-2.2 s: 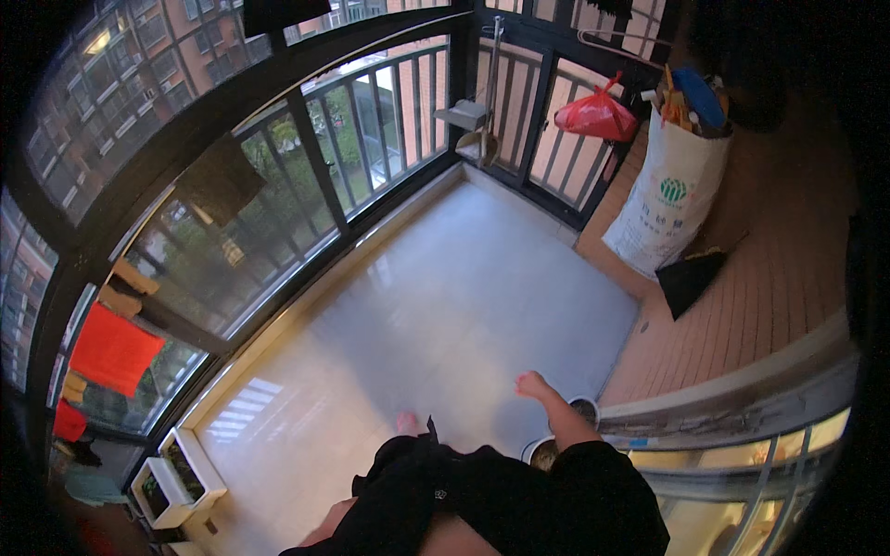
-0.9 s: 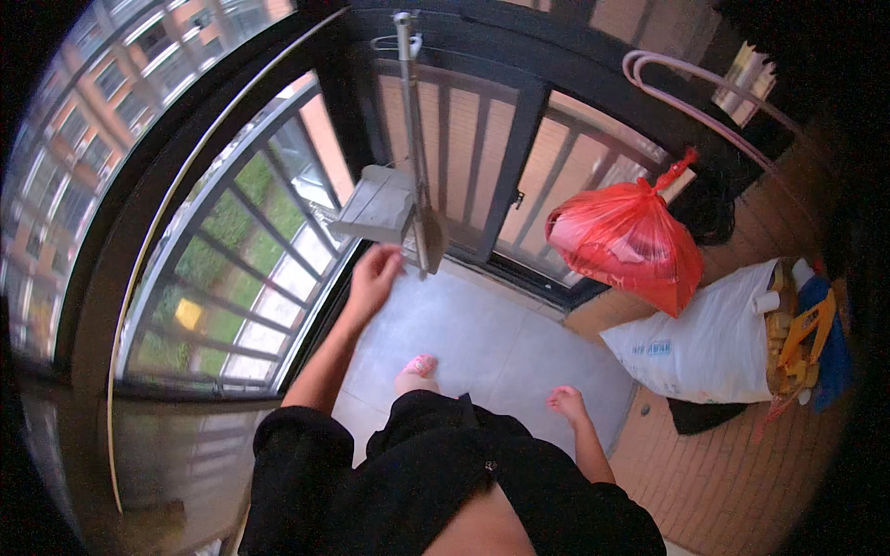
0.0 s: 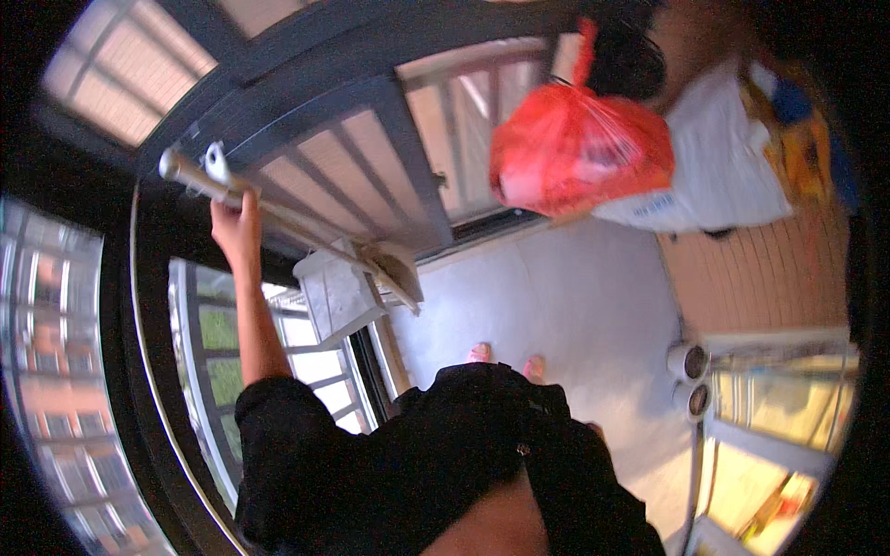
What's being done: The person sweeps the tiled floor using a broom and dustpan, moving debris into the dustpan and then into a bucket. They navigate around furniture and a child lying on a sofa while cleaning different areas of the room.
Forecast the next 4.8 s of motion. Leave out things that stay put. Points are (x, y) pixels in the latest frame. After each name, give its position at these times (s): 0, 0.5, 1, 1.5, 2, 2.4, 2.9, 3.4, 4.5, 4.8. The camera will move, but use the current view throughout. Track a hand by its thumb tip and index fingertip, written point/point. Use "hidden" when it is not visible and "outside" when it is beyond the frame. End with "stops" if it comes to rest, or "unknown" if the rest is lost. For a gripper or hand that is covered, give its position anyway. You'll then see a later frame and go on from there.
long-handled grey dustpan: (389, 268) (423, 306) (611, 375) (667, 468) (691, 495) (730, 471) (771, 423) (782, 414) (805, 348) (809, 337)
grey-handled broom: (313, 239) (419, 289) (603, 383) (665, 480) (682, 516) (701, 527) (726, 501) (754, 481) (790, 445) (800, 434)
left hand: (246, 200)/(238, 200) (446, 287)/(431, 266) (685, 456)/(696, 438) (726, 514)/(732, 513) (741, 529)/(741, 531) (772, 509)/(774, 509) (814, 434)/(814, 431) (829, 408)/(828, 407) (843, 351)/(843, 350) (846, 335)/(846, 335)
right hand: (568, 434)/(574, 432) (541, 424)/(544, 416) (650, 449)/(639, 446) (712, 500)/(712, 495) (728, 527)/(728, 525) (739, 533)/(739, 534) (762, 511)/(760, 507) (787, 485)/(786, 482) (814, 433)/(816, 432) (822, 417)/(824, 416)

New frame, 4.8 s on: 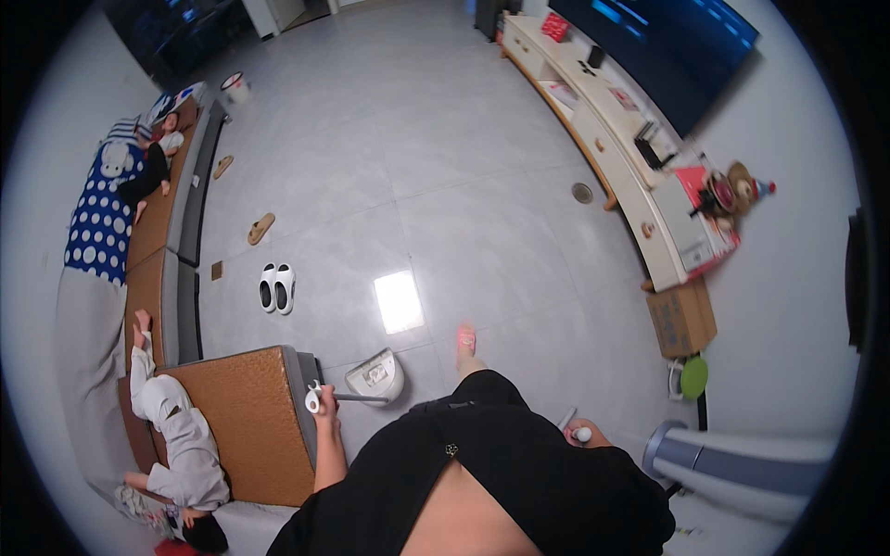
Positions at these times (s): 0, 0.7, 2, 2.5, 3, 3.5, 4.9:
long-handled grey dustpan: (375, 378) (359, 254) (324, 113) (318, 80) (313, 67) stops
grey-handled broom: (573, 427) (503, 177) (407, 53) (390, 28) (378, 11) (365, 8) hidden
left hand: (328, 386)/(327, 391) (305, 199)/(304, 201) (300, 50)/(300, 50) (297, 28)/(296, 29) (294, 26)/(292, 27) (299, 27)/(295, 30) (269, 19)/(270, 20)
right hand: (561, 430)/(562, 429) (505, 194)/(505, 194) (412, 54)/(412, 55) (404, 37)/(404, 39) (379, 14)/(378, 14) (376, 3)/(375, 2) (296, 3)/(297, 2)

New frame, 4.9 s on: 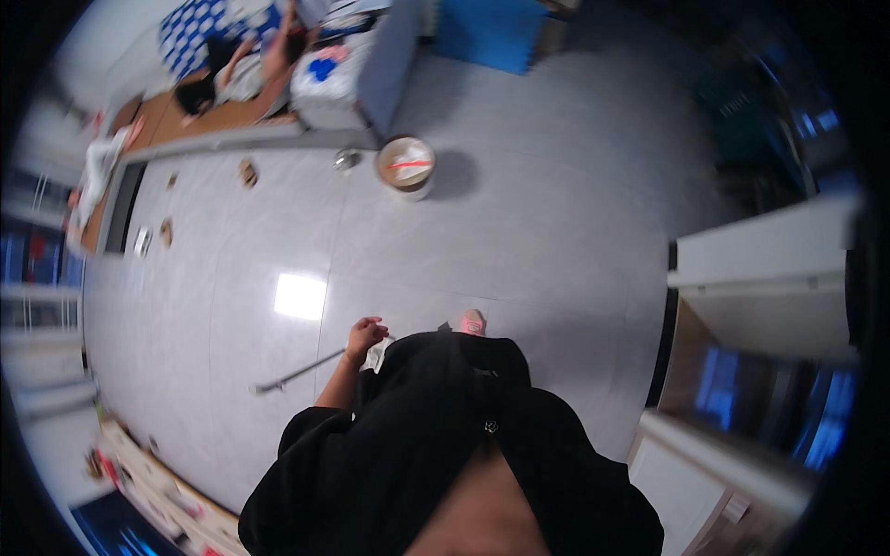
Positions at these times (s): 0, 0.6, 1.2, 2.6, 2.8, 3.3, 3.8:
long-handled grey dustpan: (375, 356) (375, 356) (366, 355) (532, 117) (545, 107) (563, 108) (560, 113)
grey-handled broom: hidden (555, 295) (546, 358) (645, 203) (648, 184) (681, 121) (680, 113)
left hand: (376, 326)/(380, 324) (299, 399)/(279, 402) (309, 342)/(305, 338) (567, 49)/(563, 52) (580, 36)/(576, 41) (577, 34)/(574, 38) (578, 53)/(569, 50)
right hand: (551, 404)/(548, 408) (562, 318)/(560, 323) (556, 374)/(555, 380) (650, 218)/(648, 220) (657, 197)/(658, 198) (678, 129)/(681, 129) (680, 118)/(681, 118)

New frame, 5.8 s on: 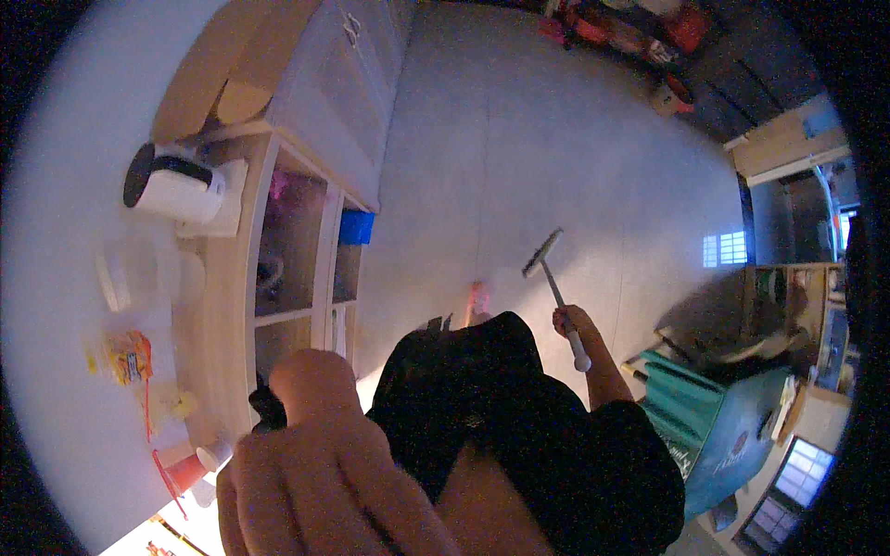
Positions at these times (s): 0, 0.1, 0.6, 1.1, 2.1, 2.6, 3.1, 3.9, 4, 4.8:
grey-handled broom: (556, 293) (551, 253) (446, 152) (467, 111) (461, 23) (496, 16) (475, 1) outside outside (379, 15)
left hand: outside/(332, 549) (403, 218)/(377, 220) (382, 238)/(384, 240) (391, 196)/(396, 202) (437, 68)/(438, 75) (415, 51)/(419, 57) (454, 41)/(455, 49) (375, 28)/(376, 35) (361, 24)/(362, 31) (274, 53)/(275, 60)
right hand: (555, 305)/(557, 310) (554, 269)/(556, 273) (457, 175)/(460, 176) (477, 126)/(477, 123) (470, 28)/(471, 31) (508, 21)/(510, 23) (476, 4)/(478, 6) (427, 1)/(428, 3) (432, 0)/(434, 3) (364, 20)/(371, 23)

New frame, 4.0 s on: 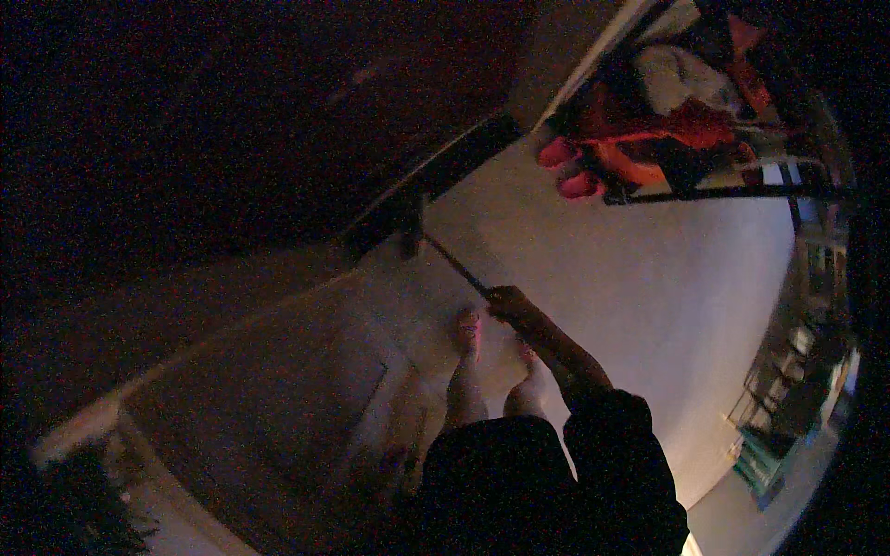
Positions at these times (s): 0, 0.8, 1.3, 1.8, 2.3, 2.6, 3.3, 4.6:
grey-handled broom: (470, 279) (445, 411) (402, 412) (396, 502) (375, 490) (490, 518) (446, 494) (386, 412)
left hand: (416, 410)/(419, 408) (335, 471)/(340, 469) (321, 496)/(325, 494) (301, 523)/(304, 520) (291, 523)/(294, 521) (309, 538)/(311, 536) (308, 506)/(310, 505) (336, 518)/(326, 506)
right hand: (489, 311)/(485, 300) (441, 443)/(446, 431) (409, 437)/(410, 436) (396, 529)/(397, 520) (379, 503)/(380, 492) (479, 533)/(487, 521) (443, 517)/(452, 503) (393, 431)/(394, 414)

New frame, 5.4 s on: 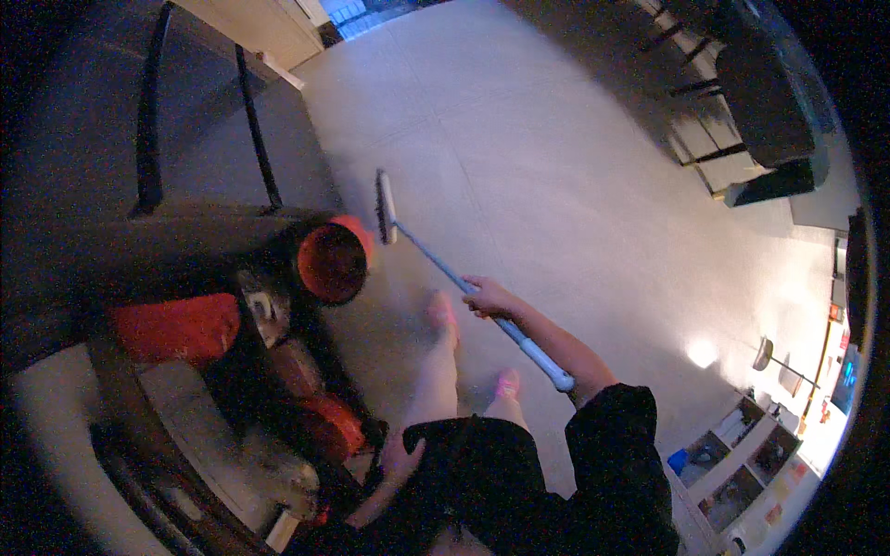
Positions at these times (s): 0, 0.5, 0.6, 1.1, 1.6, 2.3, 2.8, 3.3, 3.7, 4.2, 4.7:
grey-handled broom: (458, 282) (561, 300) (573, 300) (519, 290) (597, 310) (583, 282) (446, 239) (524, 157) (459, 127) (465, 138) (575, 107)
left hand: (421, 443)/(399, 428) (406, 438)/(390, 428) (404, 436)/(389, 427) (400, 435)/(388, 426) (421, 415)/(409, 413) (442, 428)/(440, 427) (436, 417)/(432, 423) (429, 406)/(424, 414) (444, 350)/(432, 359) (457, 315)/(442, 321) (448, 234)/(420, 233)
right hand: (463, 300)/(460, 280) (563, 325)/(564, 309) (572, 329)/(576, 310) (521, 311)/(521, 296) (602, 336)/(604, 314) (593, 310)/(588, 284) (455, 244)/(453, 240) (540, 178)/(533, 170) (477, 137)/(477, 139) (484, 145)/(475, 140) (586, 120)/(579, 114)

